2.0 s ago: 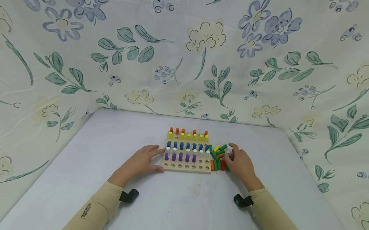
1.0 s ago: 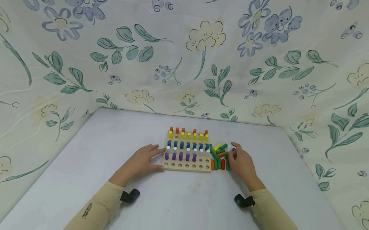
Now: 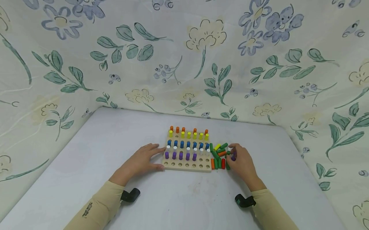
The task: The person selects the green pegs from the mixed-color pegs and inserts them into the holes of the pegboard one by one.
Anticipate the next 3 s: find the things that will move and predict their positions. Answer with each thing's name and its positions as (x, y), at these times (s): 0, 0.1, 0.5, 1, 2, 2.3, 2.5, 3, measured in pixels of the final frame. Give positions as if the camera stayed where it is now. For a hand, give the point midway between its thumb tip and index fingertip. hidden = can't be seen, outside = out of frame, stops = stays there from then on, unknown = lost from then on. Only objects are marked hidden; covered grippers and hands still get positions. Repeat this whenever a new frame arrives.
green wooden peg: (229, 153) (229, 153) (229, 152) (228, 151) (223, 151) (220, 152) (218, 152) (216, 153)
right hand: (218, 151) (217, 152) (217, 153) (216, 152) (212, 152) (210, 152) (209, 153) (205, 155)

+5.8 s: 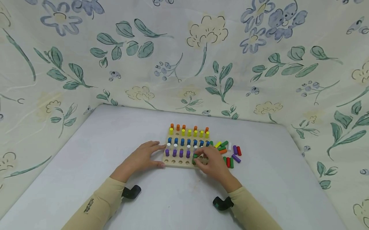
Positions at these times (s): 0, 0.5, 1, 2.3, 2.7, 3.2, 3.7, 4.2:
green wooden peg: (195, 156) (192, 156) (188, 157) (175, 157) (170, 157) (168, 157) stops
right hand: (185, 156) (182, 156) (177, 157) (164, 158) (160, 157) stops

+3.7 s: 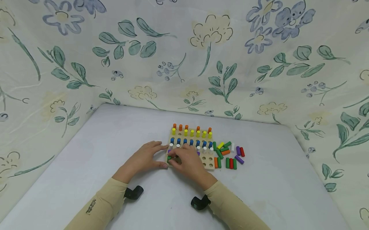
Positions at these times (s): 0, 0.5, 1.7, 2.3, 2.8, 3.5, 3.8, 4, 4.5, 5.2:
right hand: (160, 158) (160, 157) (166, 157) (168, 158) (172, 158) (176, 158) (177, 158) (178, 158) (182, 159) (186, 159)

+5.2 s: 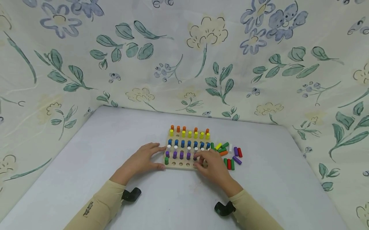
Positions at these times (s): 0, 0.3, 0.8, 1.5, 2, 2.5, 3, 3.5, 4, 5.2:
right hand: (184, 160) (186, 160) (190, 161) (197, 162) (202, 163) (204, 163) (205, 162) (205, 161) (208, 158) (208, 162)

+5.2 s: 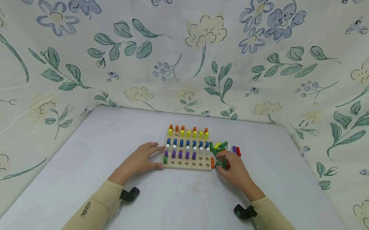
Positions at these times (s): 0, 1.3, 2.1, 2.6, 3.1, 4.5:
green wooden peg: (219, 162) (219, 162) (215, 160) (212, 160) (206, 160) (194, 161)
right hand: (207, 161) (208, 162) (204, 160) (201, 160) (195, 161) (183, 161)

